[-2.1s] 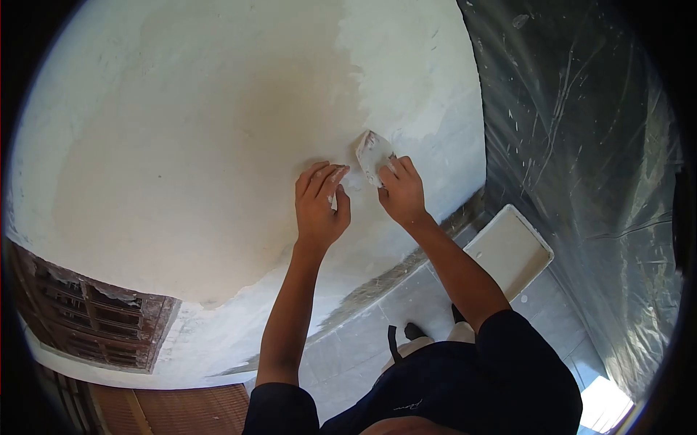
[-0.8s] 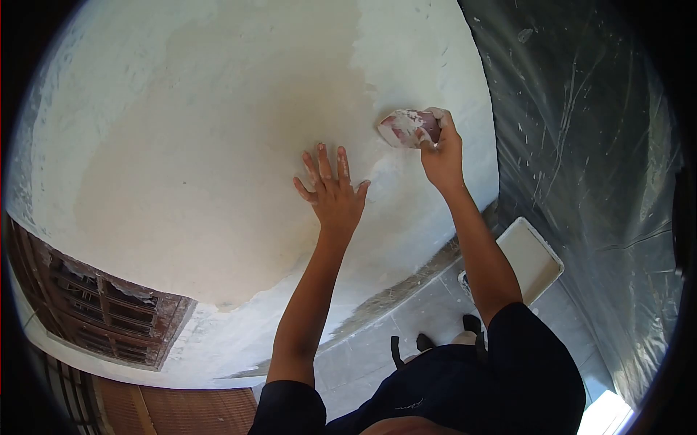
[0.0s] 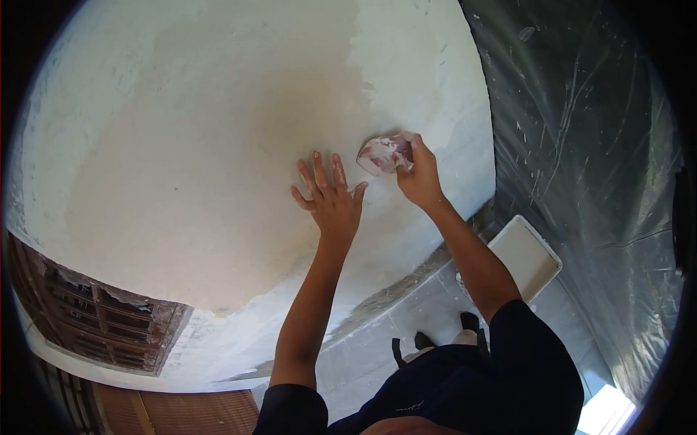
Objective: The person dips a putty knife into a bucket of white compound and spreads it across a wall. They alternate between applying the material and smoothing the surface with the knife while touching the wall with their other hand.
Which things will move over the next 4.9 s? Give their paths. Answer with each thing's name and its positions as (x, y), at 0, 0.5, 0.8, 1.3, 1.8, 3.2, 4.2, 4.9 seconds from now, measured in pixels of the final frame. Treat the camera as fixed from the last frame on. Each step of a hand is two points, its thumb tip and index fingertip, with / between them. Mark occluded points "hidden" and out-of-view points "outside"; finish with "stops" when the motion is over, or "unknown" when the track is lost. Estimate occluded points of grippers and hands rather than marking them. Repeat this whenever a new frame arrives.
red putty knife caked in white compound: (386, 153) (416, 143) (426, 142) (376, 157) (425, 122) (420, 129) (398, 111) (398, 135)
left hand: (367, 184)/(332, 154) (365, 183)/(334, 152) (365, 183)/(336, 153) (366, 184)/(337, 153) (365, 184)/(333, 153) (366, 183)/(341, 155) (365, 183)/(343, 157) (365, 184)/(355, 159)
right hand: (401, 158)/(403, 137) (425, 150)/(434, 134) (431, 150)/(441, 135) (394, 157)/(396, 135) (433, 128)/(443, 112) (432, 136)/(436, 116) (416, 113)/(409, 89) (411, 133)/(408, 119)

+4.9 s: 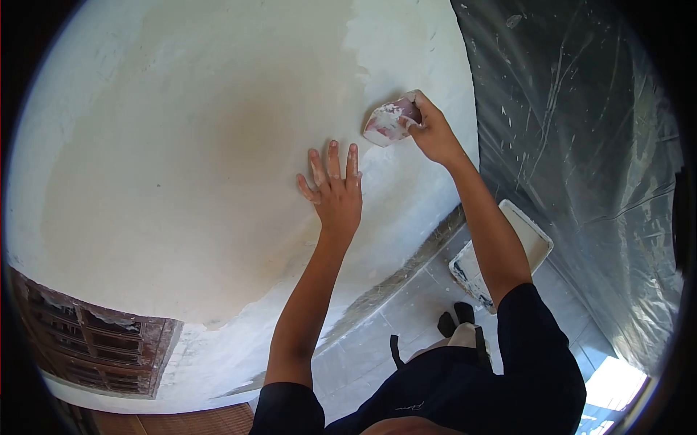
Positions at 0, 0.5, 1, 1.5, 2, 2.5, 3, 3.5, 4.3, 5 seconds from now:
red putty knife caked in white compound: (392, 121) (420, 127) (474, 207) (495, 254) (490, 265) (486, 263) (483, 269) (476, 277) (477, 275) (478, 268)
left hand: (358, 174)/(350, 146) (373, 193)/(371, 168) (434, 249)/(442, 225) (456, 285)/(461, 265) (459, 297)/(450, 276) (465, 291)/(449, 282) (467, 293)/(456, 283) (465, 296)/(456, 283) (458, 301)/(454, 289) (451, 295)/(450, 286)
right hand: (404, 119)/(401, 104) (428, 127)/(432, 118) (482, 207)/(484, 199) (503, 253)/(504, 247) (498, 266)/(496, 258) (495, 261)/(491, 253) (492, 266)/(491, 257) (484, 271)/(486, 263) stops

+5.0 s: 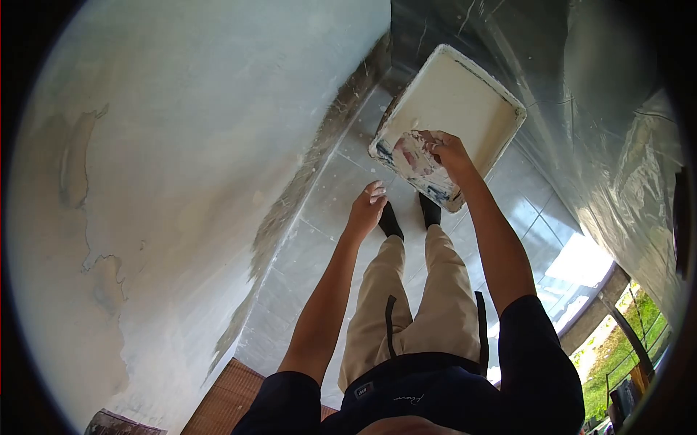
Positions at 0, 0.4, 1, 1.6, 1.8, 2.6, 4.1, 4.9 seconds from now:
red putty knife caked in white compound: (418, 151) (374, 100) (231, 3) hidden hidden hidden hidden hidden
left hand: (385, 198)/(379, 182) (331, 161)/(327, 137) (191, 146)/(180, 101) unknown
right hand: (425, 147)/(421, 137) (400, 108)/(394, 89) (264, 15)/outside unknown

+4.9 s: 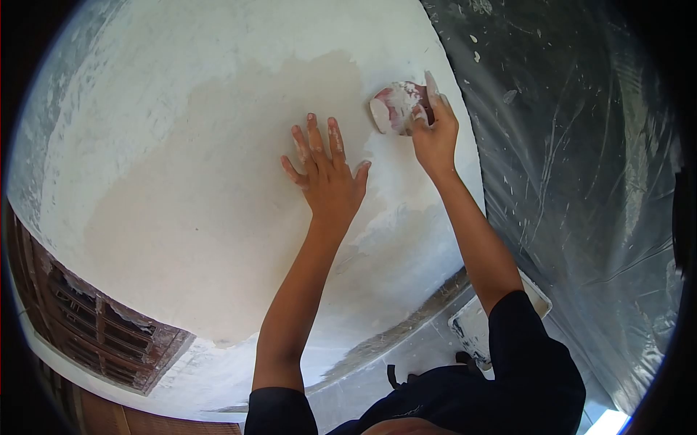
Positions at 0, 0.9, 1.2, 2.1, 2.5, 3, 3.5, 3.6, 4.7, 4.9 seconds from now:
red putty knife caked in white compound: (401, 109) (420, 153) (440, 180) (470, 295) (474, 326) (461, 341) (455, 349) (449, 351) (449, 365) (473, 347)
left hand: (367, 163)/(328, 120) (385, 204)/(377, 168) (408, 234)/(415, 204) (434, 323)/(440, 304) (444, 343)/(446, 327) (446, 335)/(446, 337) (438, 324)/(448, 332) (439, 324)/(449, 334) (439, 330)/(448, 337) (445, 333)/(453, 340)
right hand: (415, 117)/(420, 81) (433, 153)/(437, 130) (452, 178)/(454, 166) (477, 295)/(478, 286) (477, 329)/(481, 319) (455, 350)/(456, 344) (447, 356)/(448, 354) (449, 358)/(449, 356) (451, 372)/(456, 371) (479, 352)/(482, 346)

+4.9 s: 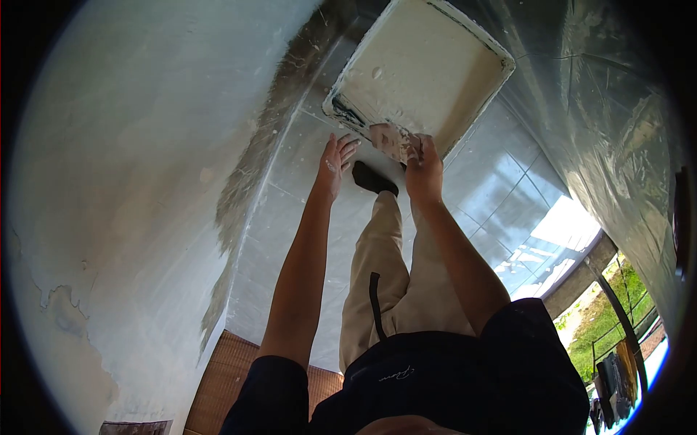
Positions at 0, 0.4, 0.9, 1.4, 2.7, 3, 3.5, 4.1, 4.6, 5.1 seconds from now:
red putty knife caked in white compound: (396, 145) (397, 92) (390, 100) (382, 119) (343, 102) (261, 60) hidden hidden hidden hidden
right hand: (412, 152)/(414, 139) (413, 96)/(403, 70) (408, 100)/(395, 77) (396, 112)/(385, 97) (359, 90)/(355, 77) (297, 51)/(291, 33) unknown

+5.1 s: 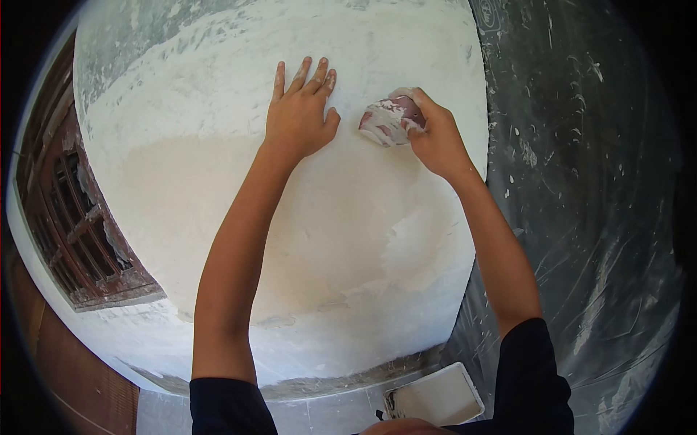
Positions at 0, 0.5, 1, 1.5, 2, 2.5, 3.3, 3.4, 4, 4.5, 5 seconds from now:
red putty knife caked in white compound: (391, 120) (400, 105) (389, 130) (373, 137) (401, 129) (426, 131) (459, 228) (460, 241) (434, 332) (422, 388) (415, 391)
right hand: (412, 129)/(397, 101) (419, 109)/(414, 69) (413, 130)/(406, 91) (401, 131)/(390, 93) (424, 133)/(427, 94) (446, 137)/(454, 104) (469, 227)/(469, 203) (471, 240)/(471, 220) (441, 329)/(439, 321) (427, 384)/(427, 380) (420, 391)/(420, 385)

